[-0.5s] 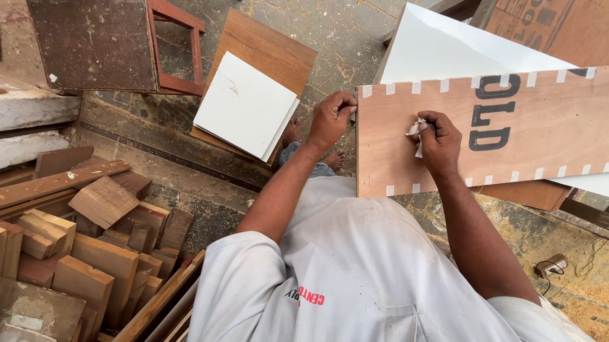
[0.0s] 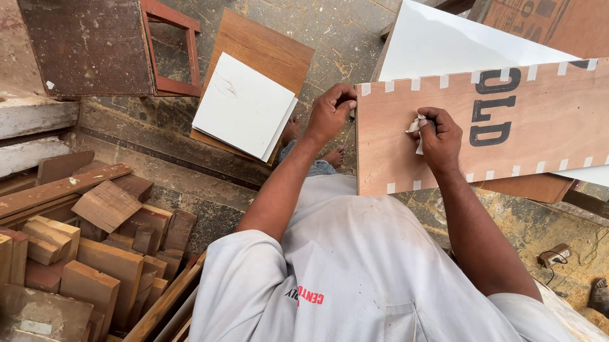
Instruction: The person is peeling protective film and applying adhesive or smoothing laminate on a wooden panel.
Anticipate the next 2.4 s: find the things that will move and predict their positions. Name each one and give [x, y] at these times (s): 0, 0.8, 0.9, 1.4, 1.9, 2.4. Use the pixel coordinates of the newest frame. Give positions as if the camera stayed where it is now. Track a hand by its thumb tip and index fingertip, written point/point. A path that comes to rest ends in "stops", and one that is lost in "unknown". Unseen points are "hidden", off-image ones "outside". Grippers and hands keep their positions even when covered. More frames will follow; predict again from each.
crumpled wad of white tape: [417, 128] [418, 129] [419, 129] [417, 132] [417, 132] [379, 123]
left hand: [355, 103]/[356, 95] [343, 100]/[346, 95] [352, 99]/[352, 95] [351, 92]/[357, 91] [332, 84]/[336, 83] [371, 104]/[383, 113]
right hand: [424, 121]/[420, 114] [425, 122]/[421, 115] [425, 122]/[421, 115] [423, 123]/[420, 115] [424, 124]/[421, 116] [388, 124]/[400, 103]

